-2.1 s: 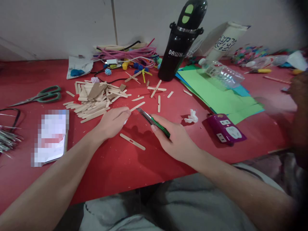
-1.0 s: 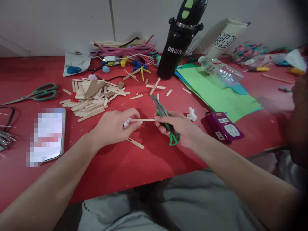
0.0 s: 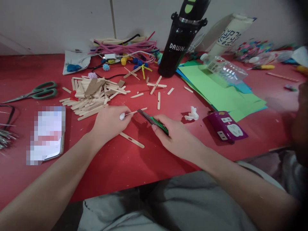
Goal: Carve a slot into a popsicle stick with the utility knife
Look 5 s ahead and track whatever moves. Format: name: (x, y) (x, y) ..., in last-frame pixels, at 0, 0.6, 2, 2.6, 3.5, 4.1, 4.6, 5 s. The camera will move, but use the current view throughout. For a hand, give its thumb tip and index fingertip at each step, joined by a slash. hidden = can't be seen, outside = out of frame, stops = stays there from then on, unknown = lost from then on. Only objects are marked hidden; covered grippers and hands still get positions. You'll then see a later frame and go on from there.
green and black utility knife: (156, 124) (155, 125) (155, 125) (155, 125) (152, 126) (151, 125) stops
right hand: (154, 127)/(150, 123) (153, 127)/(145, 123) (154, 128)/(147, 127) (154, 128)/(147, 127) (153, 129)/(149, 118) stops

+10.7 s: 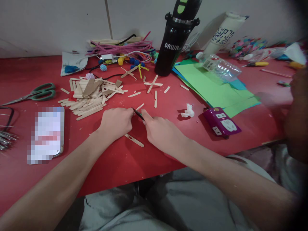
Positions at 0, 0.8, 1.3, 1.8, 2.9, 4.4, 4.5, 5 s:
green and black utility knife: (144, 120) (153, 126) (163, 107) (161, 109) (156, 114) (151, 120) stops
wooden popsicle stick: (134, 112) (129, 108) (134, 107) (140, 114) (129, 107) (133, 108) stops
left hand: (128, 117)/(128, 119) (125, 112)/(123, 116) (131, 111)/(125, 117) (136, 117)/(132, 122) (127, 109)/(125, 117) stops
right hand: (148, 124)/(143, 111) (156, 132)/(151, 121) (152, 108)/(161, 117) (152, 105)/(154, 114) (149, 114)/(158, 124) (147, 121)/(157, 129) stops

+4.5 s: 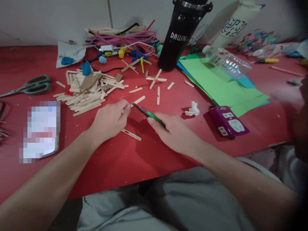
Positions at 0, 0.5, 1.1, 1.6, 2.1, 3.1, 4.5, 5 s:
left hand: (129, 107)/(127, 113) (130, 107)/(127, 113) (130, 107)/(127, 113) (129, 108)/(127, 112) (127, 105)/(128, 109) (131, 104)/(128, 114) (132, 101)/(128, 112) (130, 102)/(127, 112)

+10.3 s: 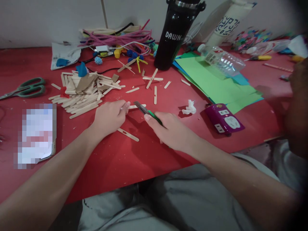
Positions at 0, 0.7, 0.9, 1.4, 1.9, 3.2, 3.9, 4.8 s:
green and black utility knife: (154, 116) (158, 128) (157, 128) (153, 125) stops
right hand: (146, 116)/(158, 128) (148, 116)/(154, 123) (145, 118)/(152, 125) (144, 119)/(150, 123) (143, 118)/(147, 123) stops

